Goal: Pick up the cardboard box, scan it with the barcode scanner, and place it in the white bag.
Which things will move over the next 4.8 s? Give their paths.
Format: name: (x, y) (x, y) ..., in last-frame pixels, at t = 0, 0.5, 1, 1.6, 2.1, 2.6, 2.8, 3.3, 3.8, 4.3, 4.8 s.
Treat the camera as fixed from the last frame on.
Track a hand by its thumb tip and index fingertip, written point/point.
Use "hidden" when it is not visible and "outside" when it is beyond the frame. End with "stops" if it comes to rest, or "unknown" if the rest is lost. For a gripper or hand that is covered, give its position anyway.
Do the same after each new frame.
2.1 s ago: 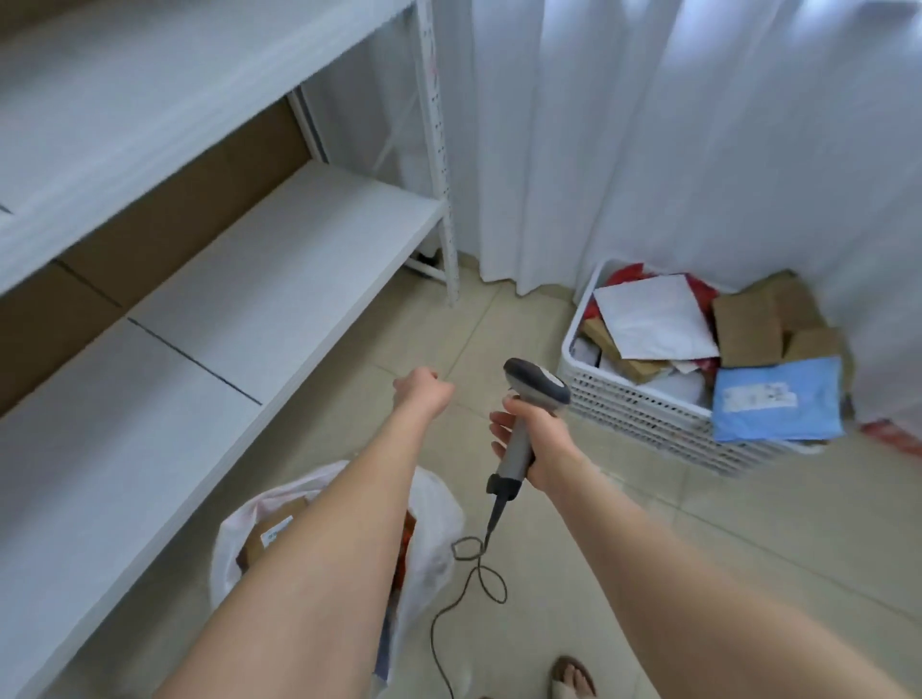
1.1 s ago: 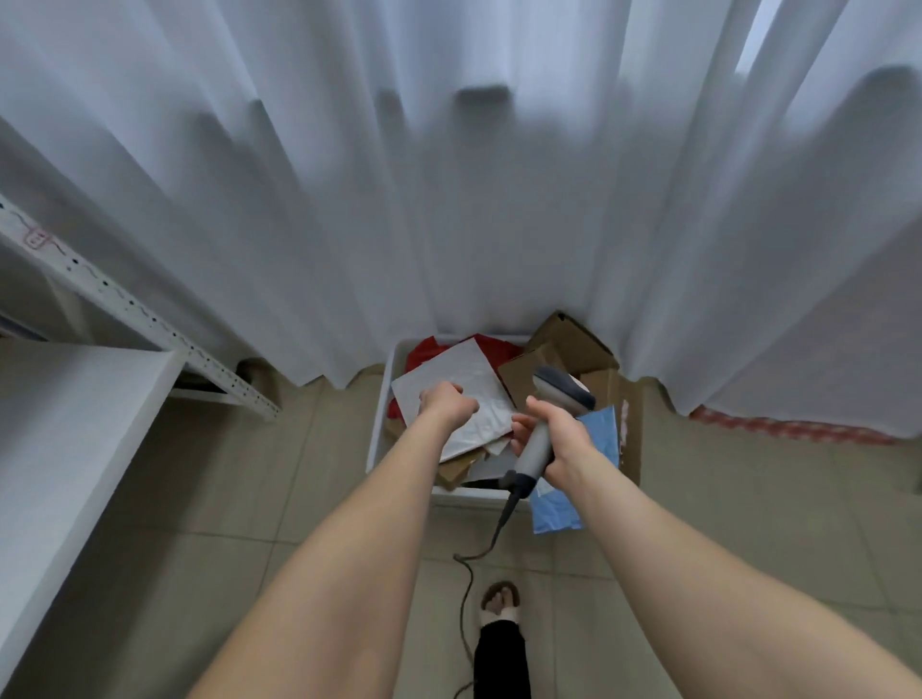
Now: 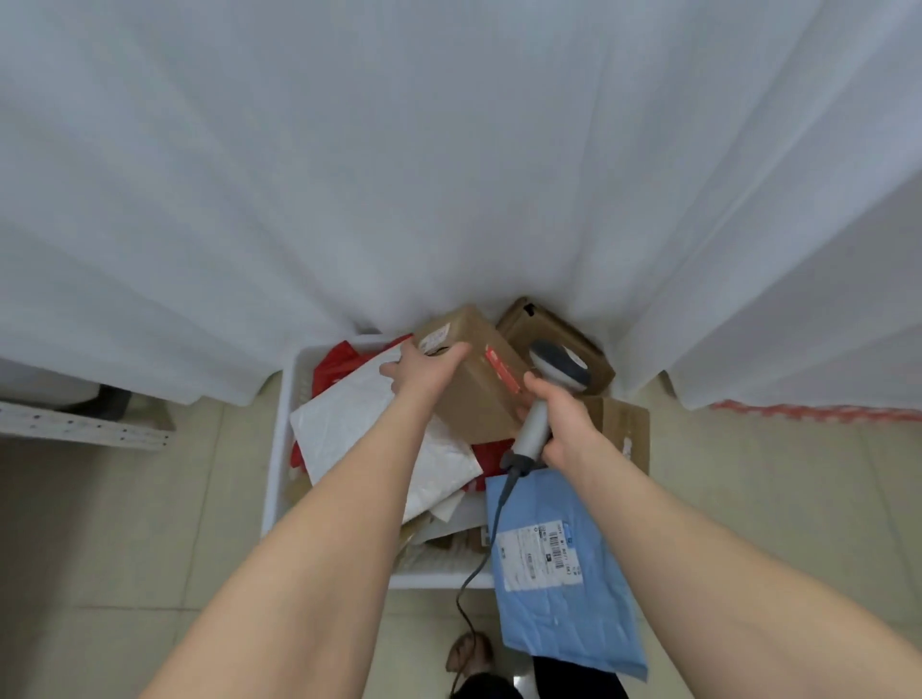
gray barcode scanner: (545, 401) (520, 281) (587, 219) hidden hidden hidden hidden hidden hidden hidden hidden
cardboard box with red sticker: (474, 375) (366, 237) (156, 221) hidden hidden hidden hidden hidden hidden hidden hidden
left hand: (469, 343)/(418, 342) (311, 210)/(210, 92) unknown
right hand: (516, 378)/(522, 389) (456, 199)/(474, 264) (404, 187)/(480, 195) unknown

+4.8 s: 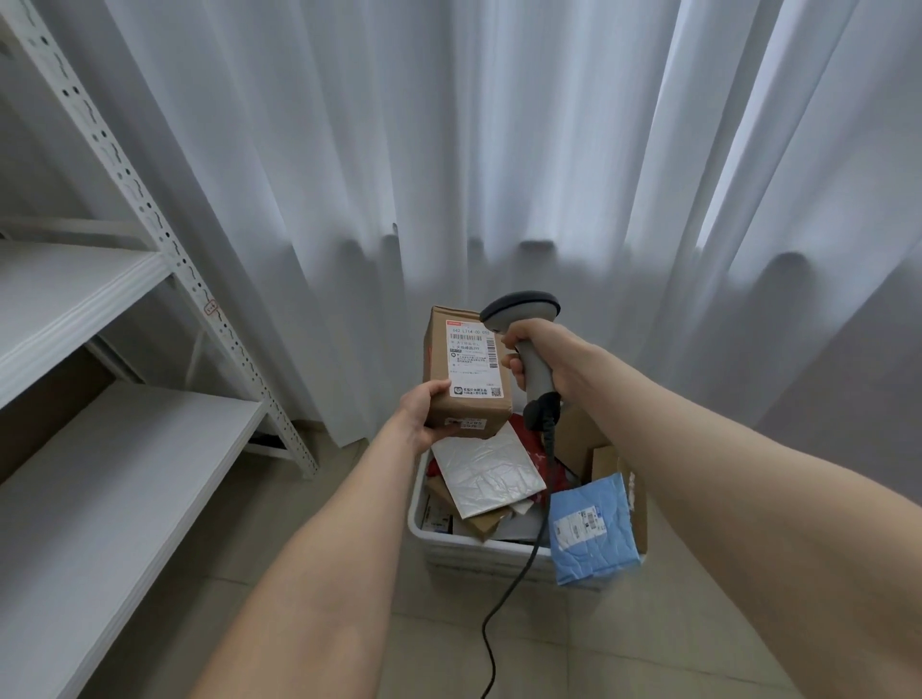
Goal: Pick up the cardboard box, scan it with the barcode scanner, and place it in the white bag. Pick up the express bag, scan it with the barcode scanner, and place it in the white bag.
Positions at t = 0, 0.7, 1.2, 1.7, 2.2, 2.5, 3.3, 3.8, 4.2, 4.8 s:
gray barcode scanner: (532, 350) (355, 657) outside outside outside outside outside outside outside (553, 519)
cardboard box with red sticker: (467, 370) outside outside outside outside outside outside outside hidden hidden
left hand: (453, 384)/(456, 388) outside outside outside outside outside outside outside outside/(258, 677) (474, 500)/(487, 491)
right hand: (502, 347)/(500, 349) (295, 685)/(315, 657) outside outside outside outside outside outside outside (529, 516)/(533, 507)

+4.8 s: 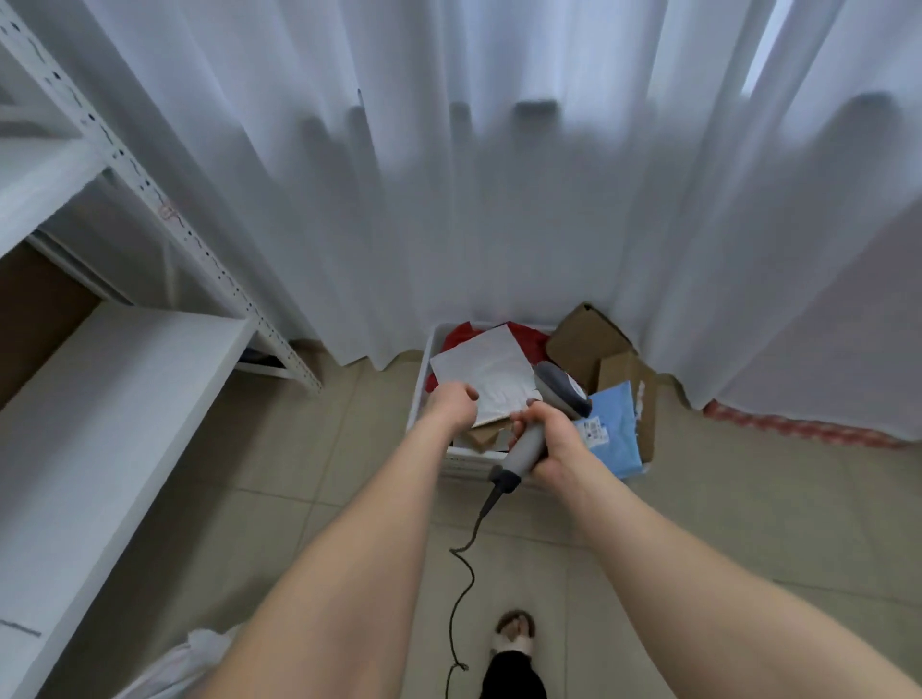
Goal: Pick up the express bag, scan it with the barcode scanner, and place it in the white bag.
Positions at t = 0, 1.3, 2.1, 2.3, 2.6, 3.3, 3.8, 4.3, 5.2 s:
gray barcode scanner: (542, 421) (636, 312) (585, 150) (559, 158) (568, 142) (572, 141) (571, 167) (562, 159) (506, 285)
blue express bag: (609, 429) (562, 341) (457, 163) (452, 151) (460, 145) (472, 153) (454, 145) (446, 145) (387, 266)
left hand: (457, 403)/(474, 394) (559, 321)/(516, 275) (402, 150)/(401, 154) (401, 140)/(398, 147) (403, 138)/(402, 144) (417, 150)/(415, 152) (403, 148)/(401, 147) (399, 154)/(397, 151) (345, 256)/(346, 268)
right hand: (515, 418)/(520, 409) (616, 310)/(614, 310) (549, 137)/(547, 139) (521, 144)/(517, 144) (529, 133)/(525, 133) (535, 134)/(533, 132) (533, 158)/(530, 158) (526, 162)/(522, 159) (471, 284)/(483, 280)

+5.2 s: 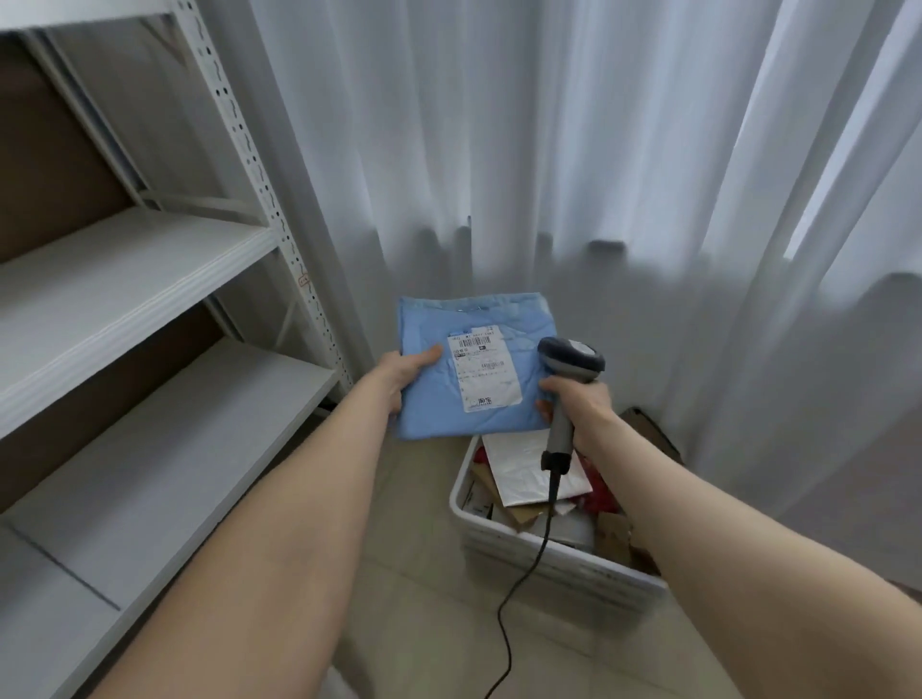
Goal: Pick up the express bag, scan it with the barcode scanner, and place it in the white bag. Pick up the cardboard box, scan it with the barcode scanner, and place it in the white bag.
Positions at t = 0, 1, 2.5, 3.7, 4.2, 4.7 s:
gray barcode scanner: (565, 393) outside (308, 674) (637, 460) (683, 486) (690, 499)
blue express bag: (475, 365) outside outside hidden hidden hidden
long cardboard box: (665, 521) (665, 521) (665, 521) (665, 521) (665, 521) (651, 500)
left hand: (445, 352)/(441, 359) outside (244, 633)/(260, 615) (586, 449)/(583, 443) (646, 491)/(617, 473) (653, 497)/(623, 493)
right hand: (538, 388)/(547, 387) outside (285, 664)/(291, 661) (622, 445)/(622, 449) (666, 477)/(671, 481) (673, 492)/(671, 496)

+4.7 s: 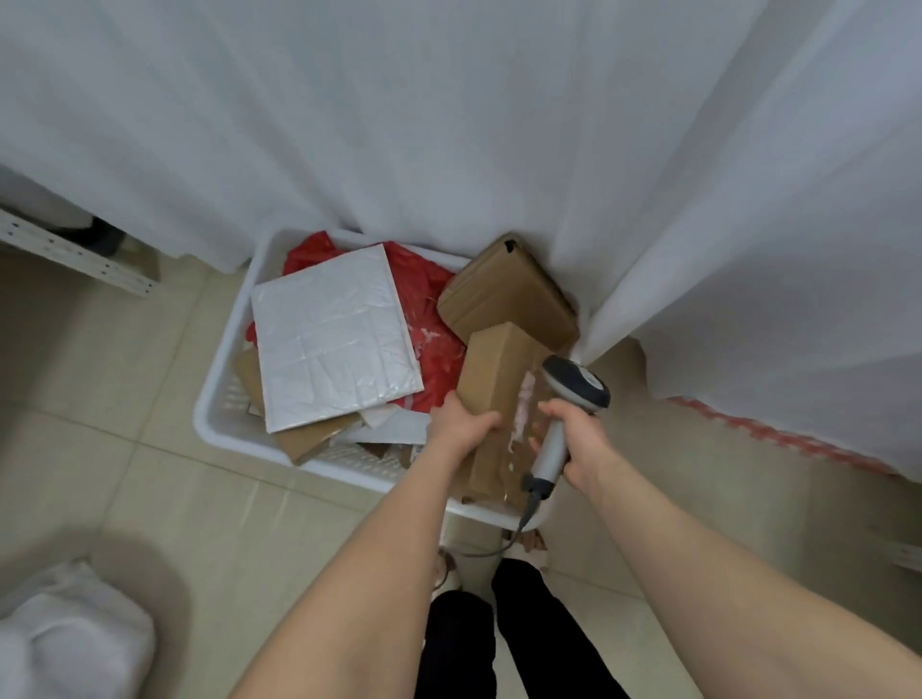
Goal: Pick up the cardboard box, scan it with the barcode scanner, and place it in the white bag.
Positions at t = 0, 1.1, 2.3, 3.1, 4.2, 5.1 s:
gray barcode scanner: (562, 418) hidden hidden hidden hidden outside
long cardboard box: (503, 411) hidden hidden hidden hidden outside

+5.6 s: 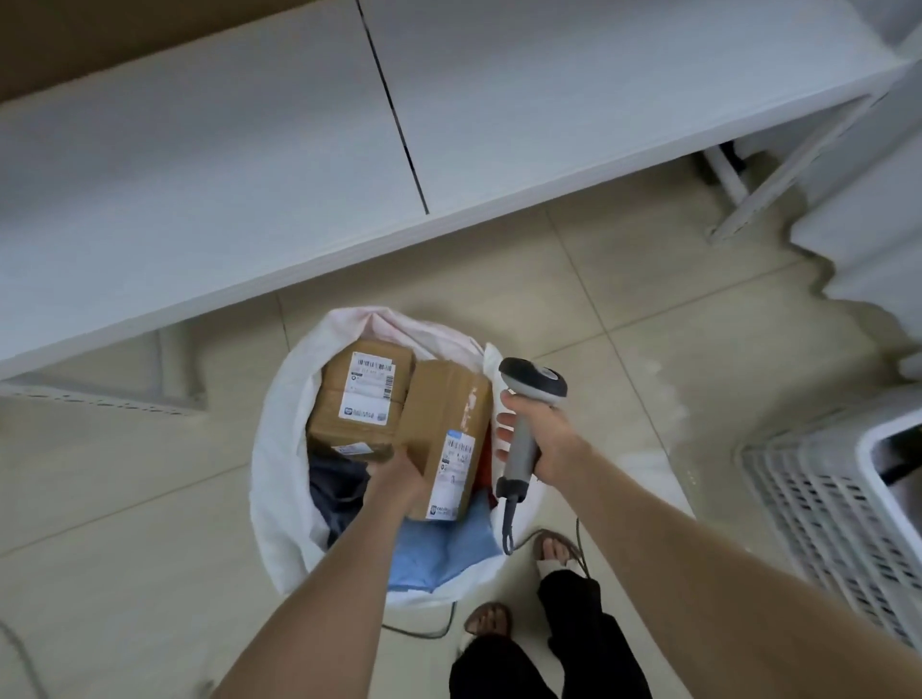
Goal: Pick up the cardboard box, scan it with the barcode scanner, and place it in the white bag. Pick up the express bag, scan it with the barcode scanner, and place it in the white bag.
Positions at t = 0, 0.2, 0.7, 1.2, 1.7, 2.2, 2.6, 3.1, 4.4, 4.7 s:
gray barcode scanner: (524, 421) (539, 437) outside outside outside outside outside hidden hidden hidden
left hand: (424, 475)/(394, 440) (412, 478)/(389, 466) (675, 390)/(662, 352) outside outside outside outside unknown
right hand: (498, 404)/(499, 409) (506, 413)/(510, 420) (877, 473)/(869, 487) outside outside outside outside unknown

